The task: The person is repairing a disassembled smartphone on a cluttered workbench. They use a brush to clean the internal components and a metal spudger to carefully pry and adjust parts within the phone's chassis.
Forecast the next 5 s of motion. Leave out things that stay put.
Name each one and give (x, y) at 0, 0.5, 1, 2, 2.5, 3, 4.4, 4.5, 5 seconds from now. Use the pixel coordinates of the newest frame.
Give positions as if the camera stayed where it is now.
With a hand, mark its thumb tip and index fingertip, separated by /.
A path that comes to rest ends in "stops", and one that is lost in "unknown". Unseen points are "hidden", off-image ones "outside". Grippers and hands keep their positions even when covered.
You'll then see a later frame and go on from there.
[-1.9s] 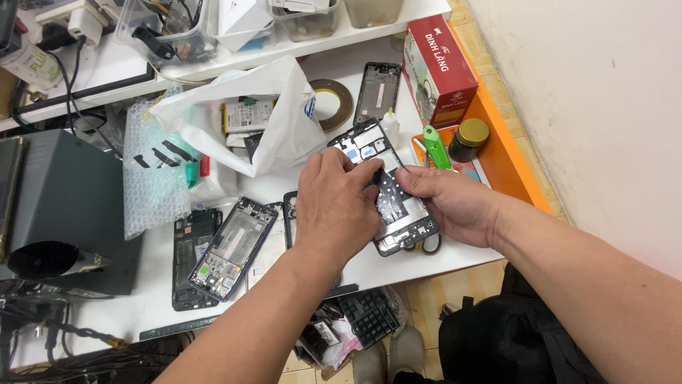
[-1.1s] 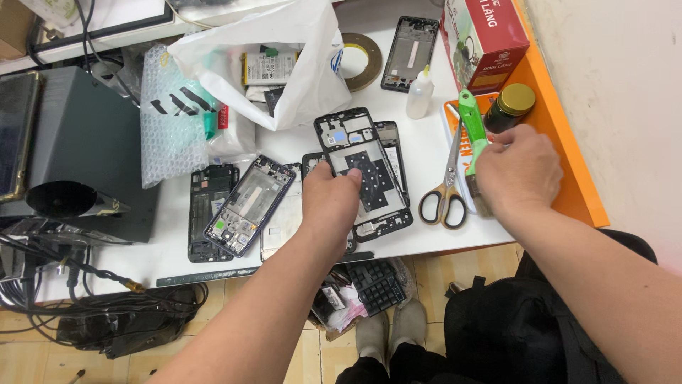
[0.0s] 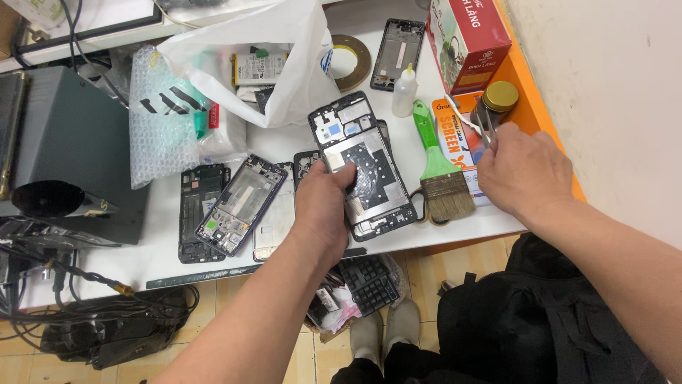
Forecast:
black phone chassis with silver plate and dotted black patch: (363, 166) (355, 147) (352, 154) (367, 160) (375, 157) (354, 162) (349, 158) (346, 161) (340, 156)
metal tweezers: (485, 126) (407, 155) (396, 181) (392, 191) (393, 193) (393, 186) (369, 190) (367, 190) (376, 192)
left hand: (351, 164)/(354, 155) (343, 158)/(353, 132) (337, 161)/(348, 140) (352, 163)/(358, 148) (358, 163)/(368, 150) (335, 136)/(383, 149) (310, 136)/(371, 143) (307, 139)/(367, 144) (300, 135)/(361, 138)
right hand: (492, 153)/(500, 152) (418, 164)/(421, 158) (402, 192)/(407, 182) (406, 203)/(416, 200) (399, 202)/(408, 204) (388, 199)/(398, 192) (375, 203)/(386, 208) (374, 204)/(386, 208) (377, 202)/(393, 194)

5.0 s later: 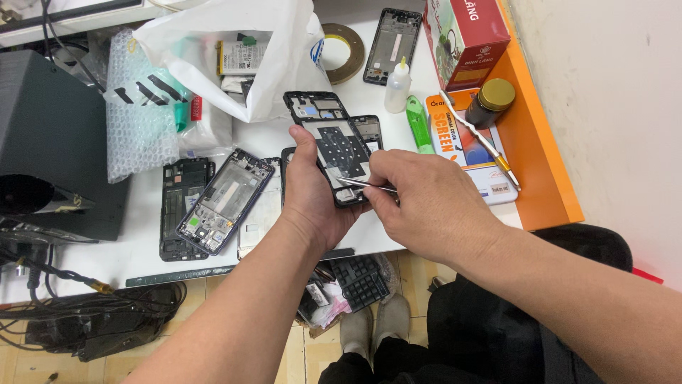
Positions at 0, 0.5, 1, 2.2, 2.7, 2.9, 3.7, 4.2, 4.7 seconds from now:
black phone chassis with silver plate and dotted black patch: (332, 147) (343, 145) (311, 166) outside outside outside outside outside outside
metal tweezers: (368, 186) (363, 178) (349, 202) outside outside outside outside outside outside
left hand: (291, 125)/(355, 129) (302, 119)/(362, 129) (263, 145)/(330, 150) outside outside outside outside outside outside
right hand: (369, 195)/(385, 187) (371, 192)/(382, 199) (348, 218)/(360, 210) outside outside outside outside outside outside

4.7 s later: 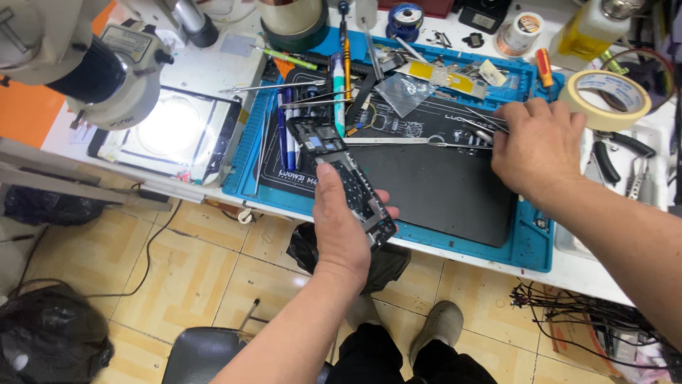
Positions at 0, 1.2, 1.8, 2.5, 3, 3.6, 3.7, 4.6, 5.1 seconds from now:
black phone chassis with silver plate and dotted black patch: (344, 181) outside outside outside outside outside outside outside (392, 369)
green-handled paintbrush: outside outside outside outside outside outside outside outside (554, 128)
left hand: (318, 166)/(359, 176) outside outside outside outside outside outside outside outside/(414, 332)
right hand: (500, 138)/(502, 119) outside outside outside outside outside outside outside (521, 118)/(520, 103)

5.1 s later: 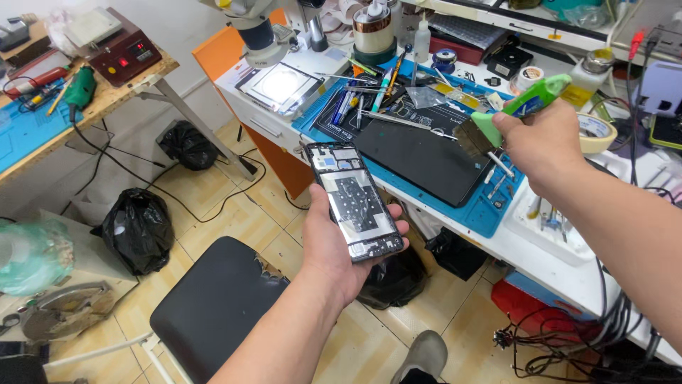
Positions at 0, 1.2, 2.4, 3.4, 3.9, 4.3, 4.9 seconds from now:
black phone chassis with silver plate and dotted black patch: (354, 201) (358, 124) (331, 114) (314, 112) (312, 111) (312, 112) (303, 110)
green-handled paintbrush: (506, 115) (426, 118) (386, 81) (356, 77) (392, 53) (345, 85) (362, 71)
left hand: (314, 186)/(375, 188) (334, 104)/(373, 121) (308, 99)/(350, 110) (288, 98)/(330, 106) (287, 100)/(328, 106) (286, 99)/(328, 106) (276, 100)/(317, 104)
right hand: (498, 116)/(502, 109) (435, 141)/(446, 152) (413, 123)/(416, 114) (374, 113)/(377, 105) (420, 83)/(424, 73) (378, 121)/(374, 108) (384, 109)/(385, 99)

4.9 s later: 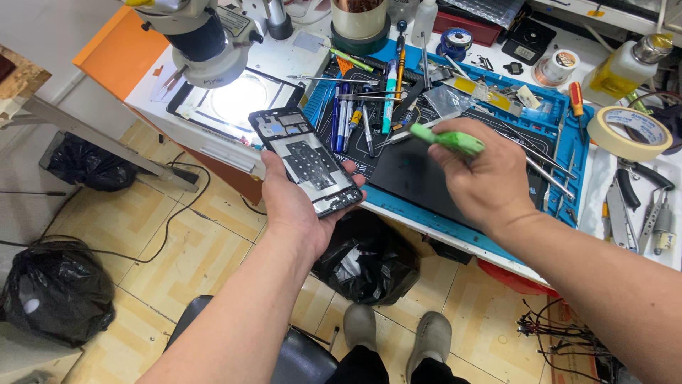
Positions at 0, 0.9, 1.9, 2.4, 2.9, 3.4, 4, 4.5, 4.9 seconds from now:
black phone chassis with silver plate and dotted black patch: (306, 161) (356, 146) (415, 123) (453, 113) (438, 115) (426, 119) (402, 121) (384, 130) (410, 125)
green-handled paintbrush: (442, 139) (599, 163) outside outside outside (609, 165) (641, 160) stops
silver metal pry knife: (547, 177) (547, 177) (547, 177) (547, 177) (547, 177) (547, 177) (514, 148) (527, 138) (506, 109)
left hand: (264, 153)/(323, 148) (320, 128)/(379, 134) (382, 101)/(436, 111) (420, 88)/(473, 99) (407, 85)/(459, 107) (401, 84)/(451, 124) (375, 86)/(428, 120) (354, 99)/(406, 123) (378, 88)/(434, 121)
right hand: (428, 154)/(428, 140) (465, 188)/(471, 175) (506, 178)/(510, 165) (512, 201)/(511, 192) (615, 153)/(605, 167) (589, 211)/(618, 194) (514, 179)/(522, 172) (523, 174)/(522, 168) (492, 141)/(481, 147)

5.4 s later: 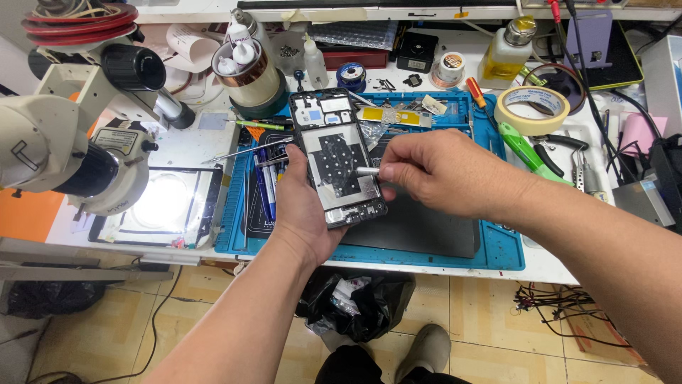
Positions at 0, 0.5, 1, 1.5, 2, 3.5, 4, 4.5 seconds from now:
black phone chassis with silver plate and dotted black patch: (337, 158) (321, 142) (320, 137) (316, 139) (314, 137) (337, 141) (347, 158) (342, 145)
silver metal pry knife: (371, 171) (356, 185) (353, 162) (357, 176) (372, 163) (348, 141) (370, 152) (353, 144)
left hand: (289, 143)/(352, 141) (272, 136)/(342, 123) (276, 141)/(333, 122) (273, 137)/(340, 124) (273, 134)/(329, 124) (310, 138)/(358, 146) (313, 147)/(368, 164) (327, 143)/(380, 156)
right hand: (385, 174)/(385, 182) (368, 193)/(381, 189) (363, 169)/(378, 172) (367, 183)/(380, 181) (356, 177)/(371, 172) (352, 161)/(366, 158) (353, 193)/(355, 176) (358, 169)/(369, 170)

